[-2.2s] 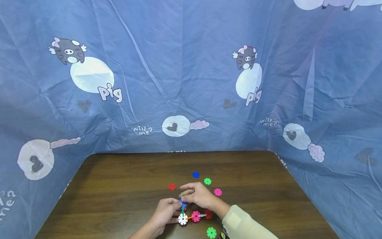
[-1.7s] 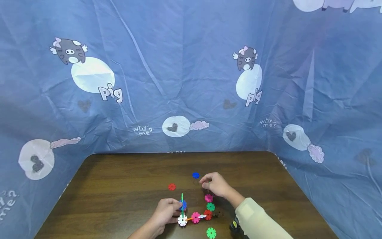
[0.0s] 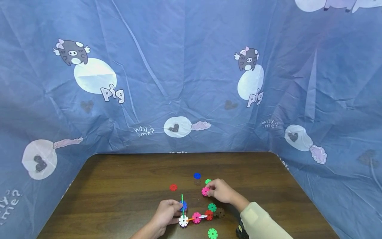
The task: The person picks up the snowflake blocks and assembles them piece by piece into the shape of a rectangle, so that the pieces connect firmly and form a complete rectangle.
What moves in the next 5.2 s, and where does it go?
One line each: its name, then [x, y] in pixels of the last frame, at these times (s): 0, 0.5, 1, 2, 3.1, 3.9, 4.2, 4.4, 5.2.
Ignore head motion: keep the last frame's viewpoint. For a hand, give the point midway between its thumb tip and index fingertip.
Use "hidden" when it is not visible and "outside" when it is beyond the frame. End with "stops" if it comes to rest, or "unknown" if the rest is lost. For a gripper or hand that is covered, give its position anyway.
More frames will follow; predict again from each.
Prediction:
pink snowflake block: [205, 191] [197, 185] [187, 188] [181, 191] stops
right hand: [204, 189] [195, 181] [186, 183] [181, 187] stops

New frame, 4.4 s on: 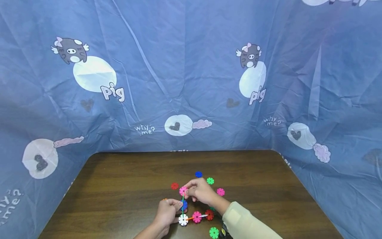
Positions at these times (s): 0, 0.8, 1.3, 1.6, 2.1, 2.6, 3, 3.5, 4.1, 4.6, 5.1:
brown snowflake block: hidden hidden hidden hidden hidden hidden hidden hidden [208, 189] [208, 189] [198, 186]
left hand: [182, 199] [183, 199] [182, 195] [183, 192] [184, 188] [183, 190] stops
right hand: [183, 187] [183, 186] [183, 186] [184, 185] [185, 185] [185, 184] [184, 186] [197, 177] [206, 184] [205, 184] [194, 185]

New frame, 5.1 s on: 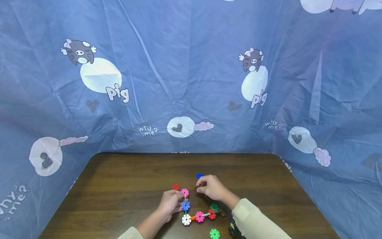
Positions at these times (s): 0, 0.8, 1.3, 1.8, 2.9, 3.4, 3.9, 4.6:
brown snowflake block: [199, 187] [193, 191] stops
right hand: [195, 186] [191, 189] [188, 189] [188, 189] [201, 177] [209, 177] stops

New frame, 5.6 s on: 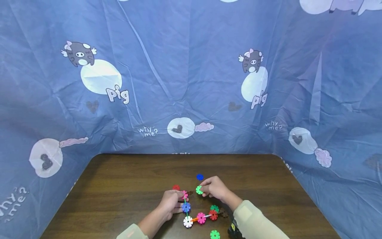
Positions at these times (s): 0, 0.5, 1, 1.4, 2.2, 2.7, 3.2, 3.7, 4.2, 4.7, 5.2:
pink snowflake block: [222, 195] [222, 195] [222, 195] [222, 195] [222, 195] [222, 195] [222, 195] [222, 195] [221, 194] [219, 192] [212, 189]
right hand: [197, 185] [194, 186] [193, 187] [193, 186] [193, 186] [192, 186] [192, 185] [208, 185] [219, 190] [217, 188] [210, 186]

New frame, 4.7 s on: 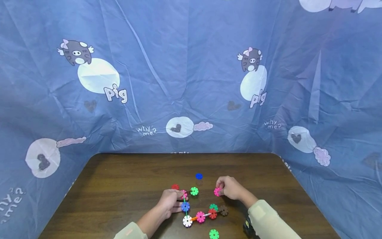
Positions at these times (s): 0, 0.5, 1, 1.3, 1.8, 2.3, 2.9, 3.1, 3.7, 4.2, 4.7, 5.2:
pink snowflake block: [218, 191] [211, 188] [204, 188] [203, 189] stops
dark green snowflake block: [214, 207] [214, 207] [214, 207] [214, 207] [214, 207] [214, 207] [214, 207] [214, 207] [214, 207] [213, 207] [214, 198] [211, 193]
right hand: [216, 188] [209, 186] [202, 186] [200, 187] [200, 188] [199, 189] [198, 188] [198, 189] [199, 190] [210, 198] [210, 193] [210, 188]

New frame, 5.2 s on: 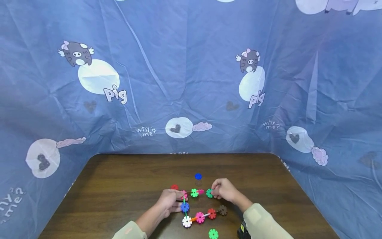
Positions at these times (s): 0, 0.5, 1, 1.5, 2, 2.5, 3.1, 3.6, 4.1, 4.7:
brown snowflake block: [199, 184] [199, 184] [199, 184] [199, 184] [199, 184] [199, 184] [199, 184] [199, 184] [199, 183] [211, 184]
right hand: [209, 188] [205, 184] [205, 185] [205, 186] [203, 186] [203, 185] [209, 181] [202, 176] [196, 180] [207, 183]

